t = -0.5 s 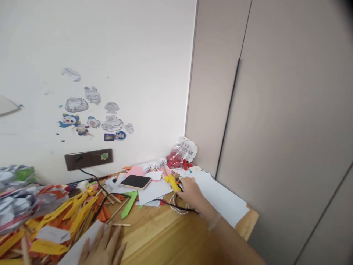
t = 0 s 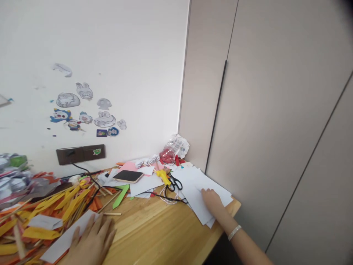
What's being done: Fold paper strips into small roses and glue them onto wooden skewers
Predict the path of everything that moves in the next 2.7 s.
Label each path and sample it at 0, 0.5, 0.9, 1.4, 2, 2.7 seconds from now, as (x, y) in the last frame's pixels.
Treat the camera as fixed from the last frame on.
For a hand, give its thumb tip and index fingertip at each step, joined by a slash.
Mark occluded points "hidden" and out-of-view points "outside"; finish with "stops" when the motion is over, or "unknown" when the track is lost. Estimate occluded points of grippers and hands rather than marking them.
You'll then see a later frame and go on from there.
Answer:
white paper sheet: (200, 188) (176, 167) (103, 220) (109, 218) stops
white paper sheet: hidden (200, 196) (200, 196) (198, 190) (197, 189) (107, 221)
right hand: (206, 195)/(203, 194) (170, 186)/(163, 177) (130, 224)/(131, 212) (204, 198)/(205, 198) (203, 194)/(204, 191) (137, 224)/(132, 227)

